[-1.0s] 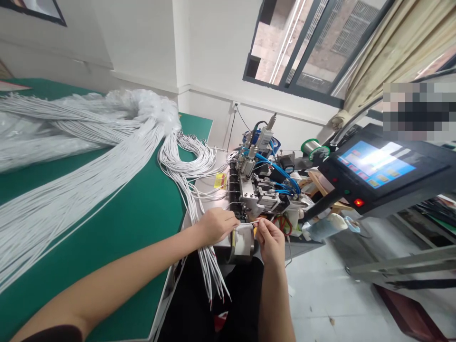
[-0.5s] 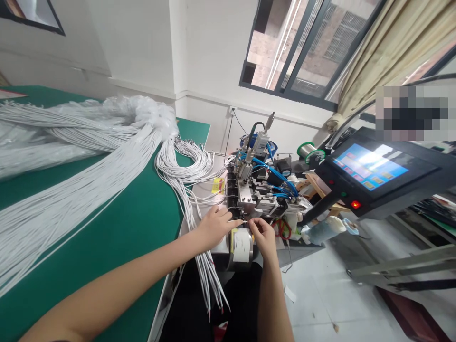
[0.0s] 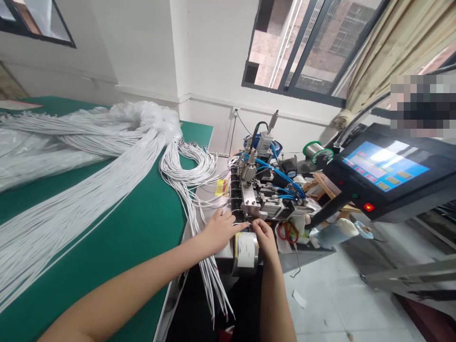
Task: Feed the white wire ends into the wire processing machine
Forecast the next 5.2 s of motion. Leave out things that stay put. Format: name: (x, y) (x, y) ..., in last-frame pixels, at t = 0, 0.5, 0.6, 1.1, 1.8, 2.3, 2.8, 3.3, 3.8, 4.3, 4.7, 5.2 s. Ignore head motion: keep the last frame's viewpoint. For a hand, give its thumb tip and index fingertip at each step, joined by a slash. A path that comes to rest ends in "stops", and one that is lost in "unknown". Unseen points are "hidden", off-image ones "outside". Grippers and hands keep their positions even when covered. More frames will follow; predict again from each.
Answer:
white wire: (247, 222) (247, 222) (245, 222) (235, 199) stops
white wire: hidden hidden hidden (229, 265) (251, 253) (256, 242) (249, 227) (247, 223) (246, 222) (236, 210) stops
white wire: hidden hidden hidden hidden hidden hidden hidden hidden hidden hidden (215, 263) (238, 235)
left hand: (228, 228)/(247, 223) (229, 229)/(247, 223) (228, 228)/(244, 223) (226, 226)/(234, 217) (235, 239)/(245, 234) (239, 245)/(247, 240) (228, 231)/(242, 225) (228, 228)/(245, 223) (231, 228)/(249, 223) (225, 226)/(232, 216) (228, 225)/(236, 214) (237, 229)/(241, 227)
right hand: (253, 222)/(254, 229) (253, 222)/(253, 229) (254, 223)/(254, 230) (237, 271)/(232, 279) (264, 263)/(265, 268) (270, 246)/(265, 242) (256, 229)/(256, 230) (253, 223)/(254, 230) (253, 223)/(253, 230) (259, 247)/(258, 258) (217, 266)/(217, 272) (240, 240)/(239, 246)

